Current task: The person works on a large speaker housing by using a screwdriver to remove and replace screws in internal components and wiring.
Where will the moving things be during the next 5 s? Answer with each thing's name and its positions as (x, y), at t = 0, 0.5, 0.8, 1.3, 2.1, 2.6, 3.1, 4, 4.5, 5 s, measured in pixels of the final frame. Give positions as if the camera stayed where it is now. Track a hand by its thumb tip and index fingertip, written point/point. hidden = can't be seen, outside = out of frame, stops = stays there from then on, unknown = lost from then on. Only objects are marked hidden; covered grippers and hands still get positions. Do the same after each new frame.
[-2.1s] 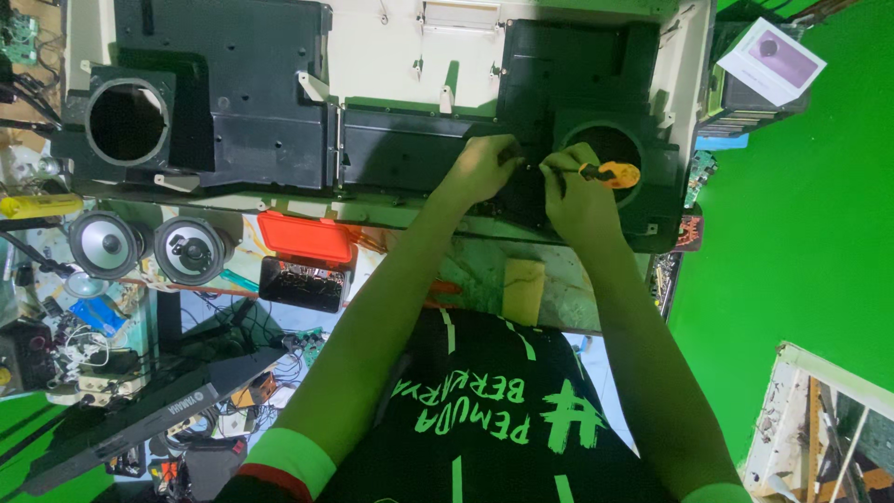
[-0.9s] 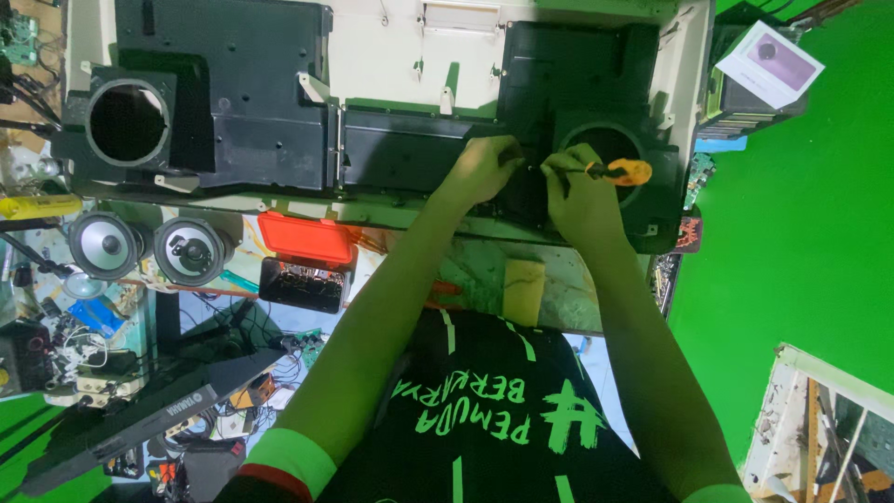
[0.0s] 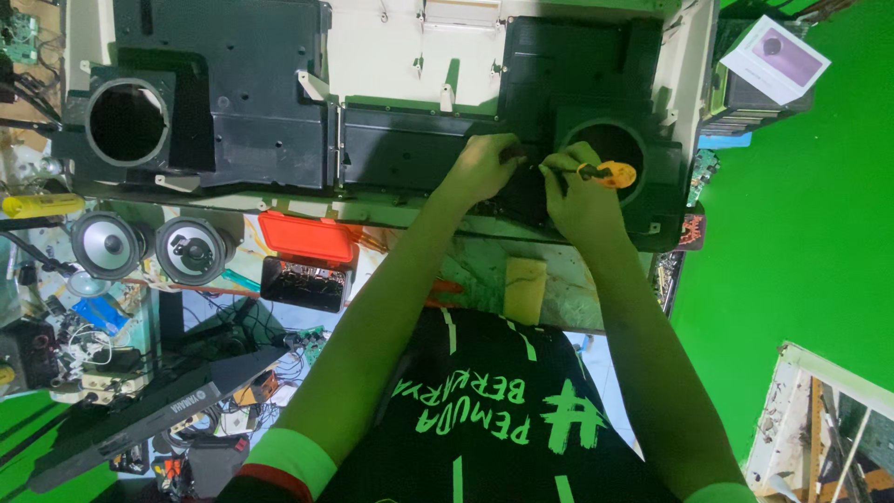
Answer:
orange and black screwdriver: (602, 173) (602, 167) (598, 163) (583, 161) (585, 169) (586, 175) (573, 172) (574, 171) (592, 163) (593, 164)
left hand: (521, 158)/(519, 151) (524, 157)/(526, 147) (565, 196)/(577, 151) (568, 189)/(572, 147) (560, 185)/(570, 159) (552, 194)/(549, 180) (557, 190)/(564, 163) (557, 187)/(566, 170) (565, 180)/(583, 157) (562, 189)/(580, 167)
right hand: (544, 172)/(548, 165) (545, 173)/(549, 166) (547, 175)/(553, 162) (571, 187)/(574, 159) (590, 183)/(584, 163) (564, 185)/(585, 165) (591, 179)/(588, 154) (575, 195)/(581, 137) (596, 176)/(599, 136) (590, 174)/(603, 141)

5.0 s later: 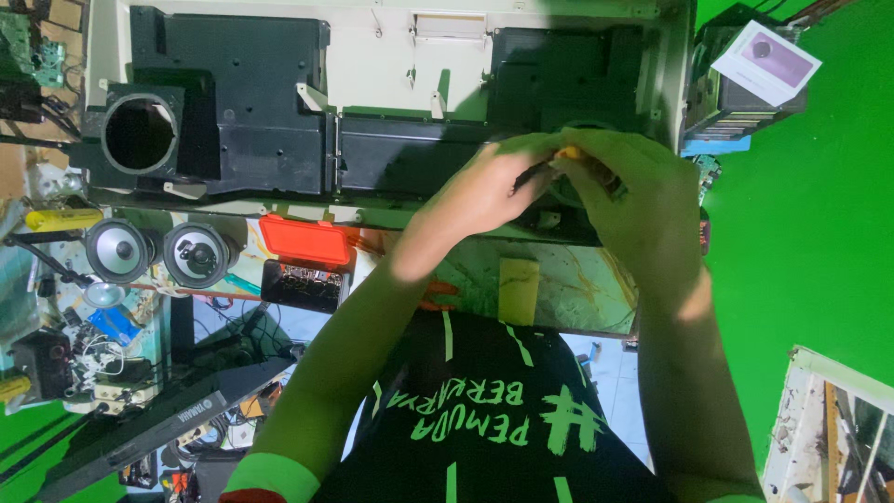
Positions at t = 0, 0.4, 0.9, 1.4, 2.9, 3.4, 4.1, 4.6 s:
left hand: (543, 182)/(560, 161) (541, 177)/(540, 165) (543, 174)/(553, 144) (541, 175)/(551, 148) (548, 169)/(555, 143) (541, 184)/(549, 164) (554, 171)/(560, 144) (540, 170)/(540, 163)
right hand: (560, 161)/(569, 127) (545, 161)/(569, 129) (560, 160)/(561, 108) (572, 162)/(566, 111) (574, 162)/(565, 116) (557, 144)/(594, 147) (563, 157)/(586, 135) (554, 157)/(575, 141)

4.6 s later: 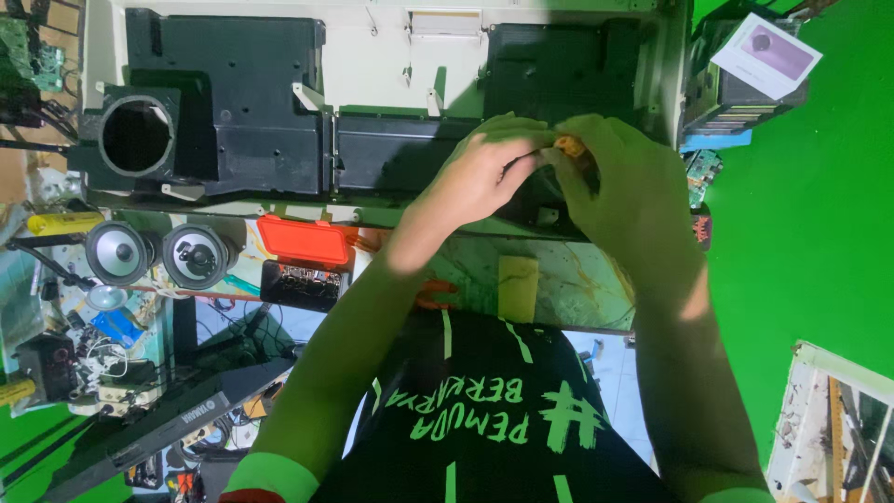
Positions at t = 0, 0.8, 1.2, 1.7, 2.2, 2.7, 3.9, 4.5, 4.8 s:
orange and black screwdriver: (566, 145) (555, 145) (553, 151) (545, 159) (539, 158) (547, 158) (555, 154) (536, 161) (540, 164)
left hand: (535, 163)/(536, 157) (534, 164)/(535, 151) (535, 169)/(526, 147) (545, 179)/(551, 140) (533, 178)/(545, 154) (541, 173)/(553, 147) (536, 173)/(538, 160) stops
right hand: (548, 150)/(569, 133) (551, 159)/(550, 119) (539, 156)/(553, 129) (550, 151)/(545, 133) (550, 164)/(543, 132) (558, 158)/(550, 140) (550, 164)/(554, 138) (547, 168)/(536, 143) (550, 171)/(540, 144)

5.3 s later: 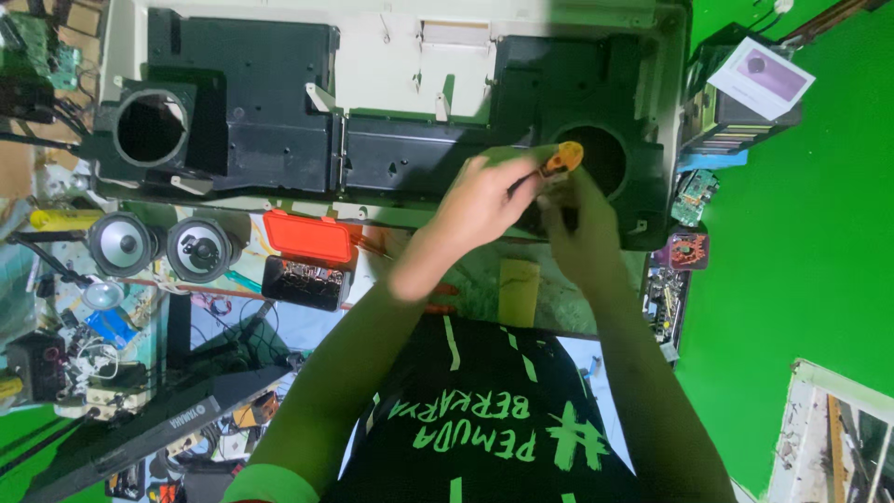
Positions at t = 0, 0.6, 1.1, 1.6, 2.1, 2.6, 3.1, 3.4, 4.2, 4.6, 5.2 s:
orange and black screwdriver: (560, 161) (524, 179) (375, 209) (222, 316) (227, 311) (285, 253) (305, 243) (310, 241) (287, 259) (280, 261) (332, 270)
left hand: (534, 183)/(539, 172) (504, 224)/(515, 211) (385, 276)/(385, 274) (240, 360)/(245, 361) (228, 344)/(250, 340) (274, 281)/(285, 278) (289, 275)/(299, 273) (294, 276)/(302, 272) (278, 284)/(292, 276) (267, 294)/(278, 286) (345, 319)/(352, 305)
right hand: (546, 202)/(557, 164) (488, 259)/(487, 248) (422, 290)/(426, 285) (307, 333)/(308, 329) (266, 332)/(270, 326) (314, 284)/(313, 281) (298, 277)/(300, 269) (298, 276)/(300, 266) (275, 296)/(280, 280) (284, 302)/(283, 286) (365, 315)/(366, 292)

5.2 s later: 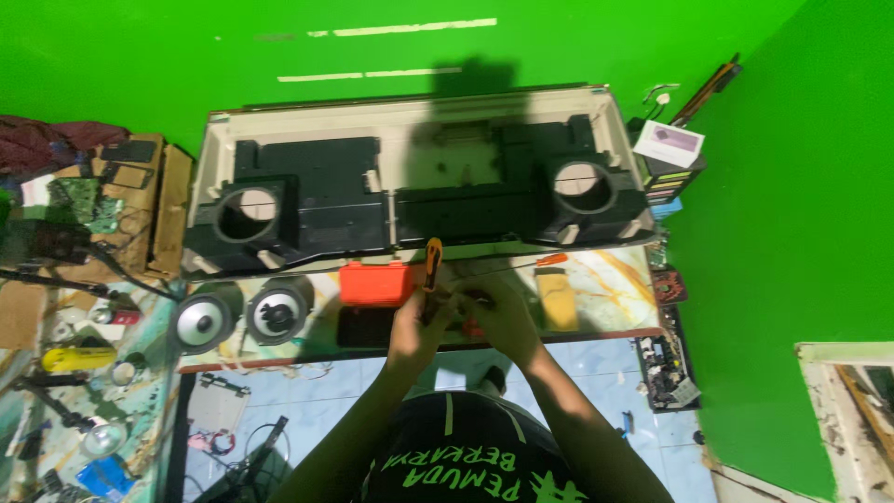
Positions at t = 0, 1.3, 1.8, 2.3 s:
orange and black screwdriver: (432, 270) (517, 177) (580, 157) (665, 173)
left hand: (447, 309)/(449, 299) (532, 207)/(533, 199) (548, 181)/(546, 169) (526, 183)/(522, 178)
right hand: (462, 302)/(459, 286) (528, 238)/(524, 231) (530, 239)/(528, 244) (567, 186)/(560, 185)

